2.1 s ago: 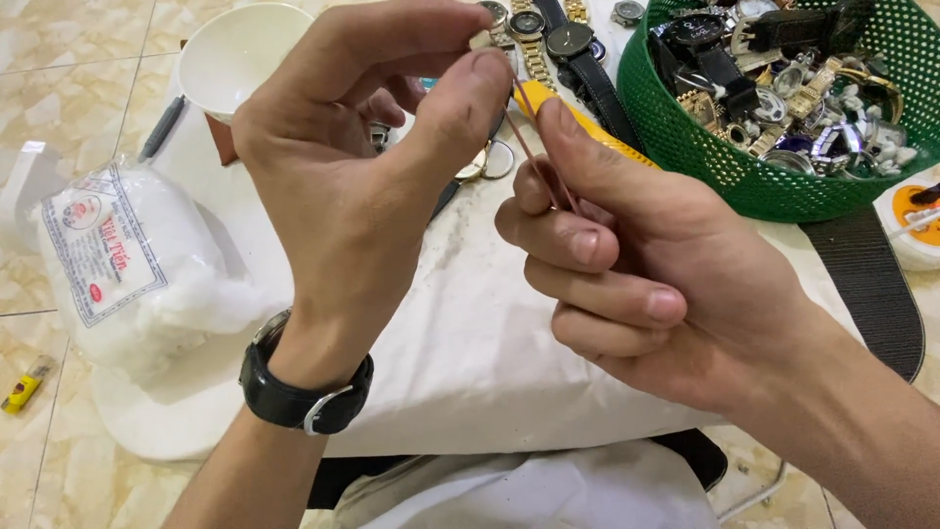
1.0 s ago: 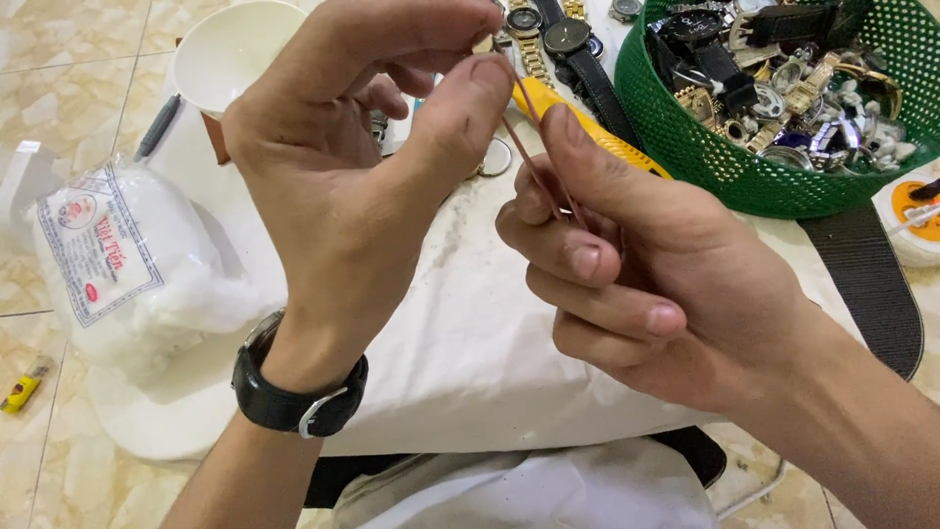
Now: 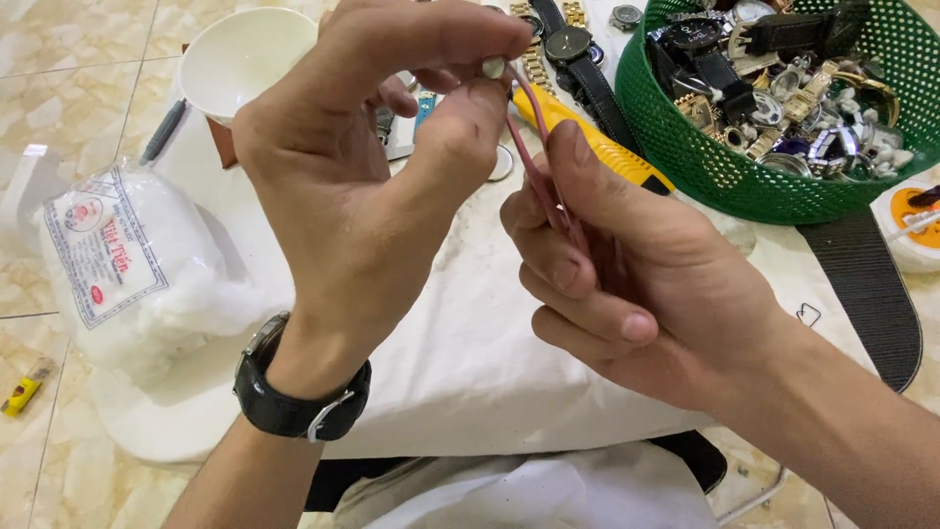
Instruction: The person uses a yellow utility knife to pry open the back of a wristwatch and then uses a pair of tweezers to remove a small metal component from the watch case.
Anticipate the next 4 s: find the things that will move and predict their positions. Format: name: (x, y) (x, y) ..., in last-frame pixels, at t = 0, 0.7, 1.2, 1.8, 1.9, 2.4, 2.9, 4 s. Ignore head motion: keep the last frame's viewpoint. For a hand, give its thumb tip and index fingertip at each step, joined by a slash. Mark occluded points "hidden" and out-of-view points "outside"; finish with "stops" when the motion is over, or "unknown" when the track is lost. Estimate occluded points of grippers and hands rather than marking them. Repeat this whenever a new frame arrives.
pink tweezers: (546, 169) (548, 171) (557, 167) (558, 170) (558, 171) (548, 131) (569, 122) (531, 169)
small silver button battery: (493, 66) (503, 62) (489, 75) (481, 89) (481, 91) (476, 89) (479, 96) hidden
left hand: (482, 114)/(501, 50) (504, 102)/(508, 36) (498, 110)/(482, 60) (489, 124)/(472, 66) (489, 126)/(472, 68) (487, 123)/(470, 54) (489, 140)/(492, 72) (458, 80)/(478, 49)
right hand: (584, 133)/(535, 200) (593, 128)/(534, 210) (584, 137)/(574, 180) (584, 145)/(573, 185) (585, 144)/(574, 184) (569, 141)/(576, 169) (536, 130)/(574, 132) (544, 94)/(520, 166)

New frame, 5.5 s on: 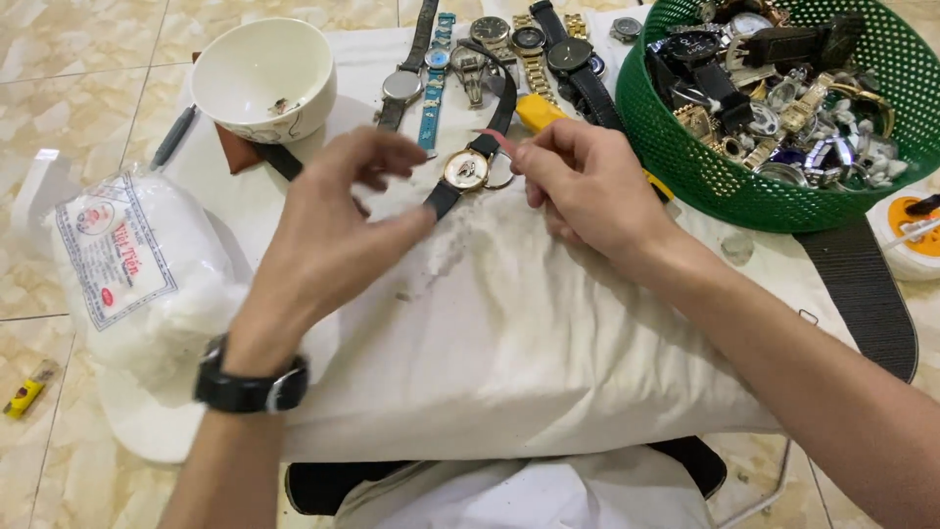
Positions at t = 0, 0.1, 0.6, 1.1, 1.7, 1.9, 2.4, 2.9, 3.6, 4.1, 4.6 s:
pink tweezers: (507, 145) (499, 151) (488, 155) (475, 182) (491, 155) (492, 155) (489, 156) (488, 160) (489, 159) (488, 171) (485, 174)
left hand: (420, 220)/(422, 163) (427, 257)/(414, 191) (403, 246)/(384, 190) (367, 272)/(376, 253) (406, 204)/(403, 195) (429, 163)/(425, 161) (435, 168)/(434, 161) (438, 163)/(434, 153) (437, 168)/(434, 161) (421, 175)/(425, 164) (447, 213)/(411, 217)
right hand: (522, 154)/(522, 173) (512, 158)/(515, 179) (499, 170)/(498, 187) (486, 191)/(493, 208) (503, 165)/(507, 186) (502, 167)/(506, 184) (496, 171)/(503, 189) (499, 171)/(503, 192) (497, 171)/(504, 188) (502, 177)/(513, 195) (497, 177)/(511, 192)

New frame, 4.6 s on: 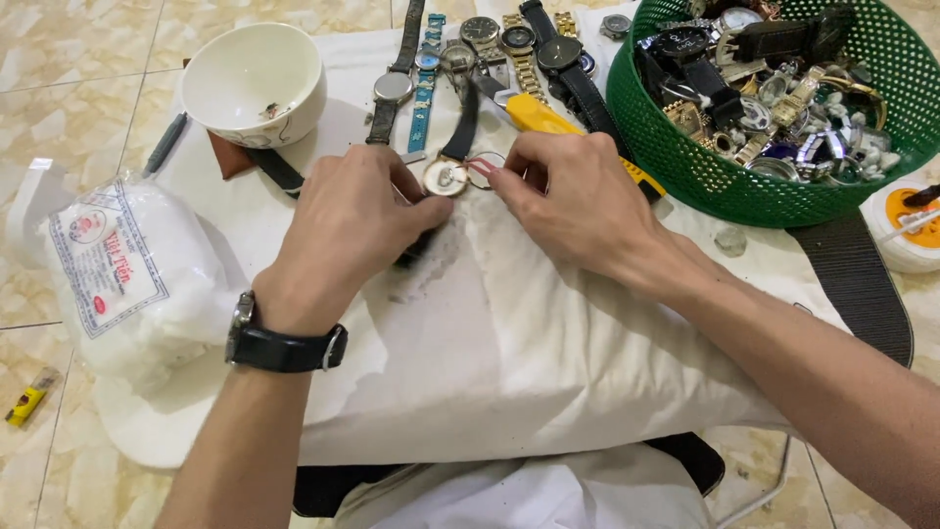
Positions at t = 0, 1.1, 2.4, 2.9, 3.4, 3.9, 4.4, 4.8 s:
pink tweezers: (482, 168) (499, 157) (494, 143) (488, 167) stops
gold wristwatch with black strap: (445, 176) (462, 186) (445, 178) stops
left hand: (444, 207)/(409, 212) (449, 212)/(439, 161) (452, 205)/(435, 160) (456, 199)/(434, 164) (462, 203)/(440, 161) stops
right hand: (494, 170)/(508, 185) (509, 162)/(523, 175) (508, 159)/(503, 154) (503, 168)/(507, 175) stops

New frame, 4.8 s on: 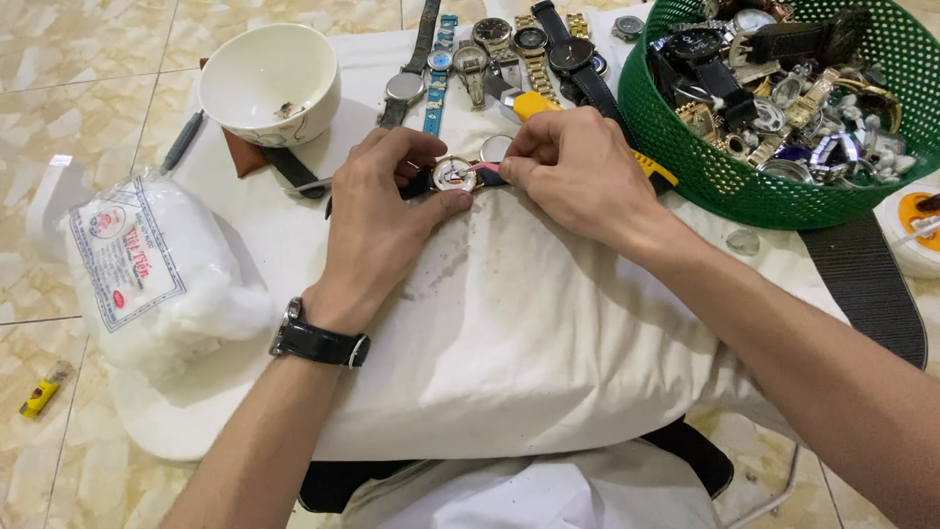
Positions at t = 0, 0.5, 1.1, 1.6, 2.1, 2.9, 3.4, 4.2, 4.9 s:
left hand: (467, 205)/(446, 155) (467, 205)/(433, 168) (467, 205)/(434, 161) (463, 209)/(441, 132) (465, 205)/(438, 166) (466, 206)/(447, 165) (466, 205)/(448, 161) (467, 200)/(450, 163) (468, 199)/(464, 173)

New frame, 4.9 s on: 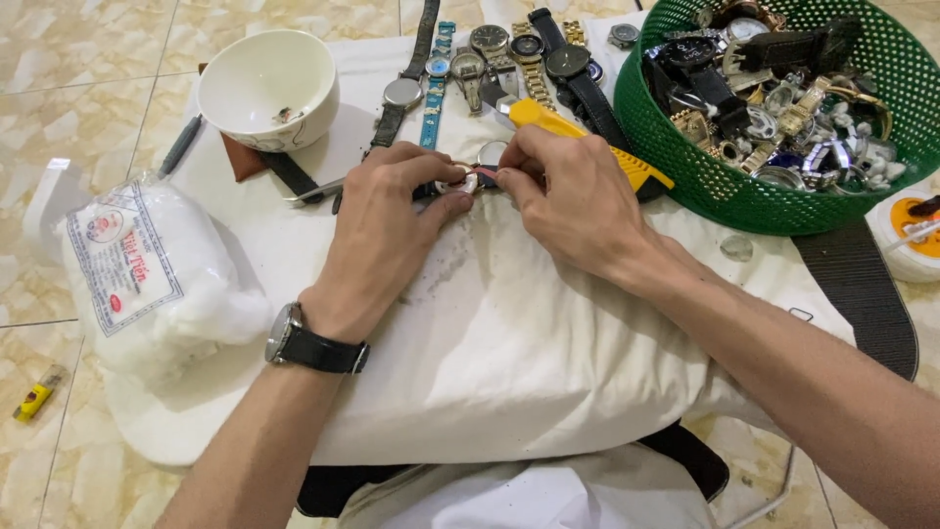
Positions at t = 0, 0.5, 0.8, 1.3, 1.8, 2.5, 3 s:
left hand: (466, 203)/(463, 177) (466, 206)/(455, 165) (470, 205)/(463, 171) (466, 209)/(449, 163) (467, 207)/(446, 168) (467, 208)/(449, 170) (469, 207)/(463, 177)

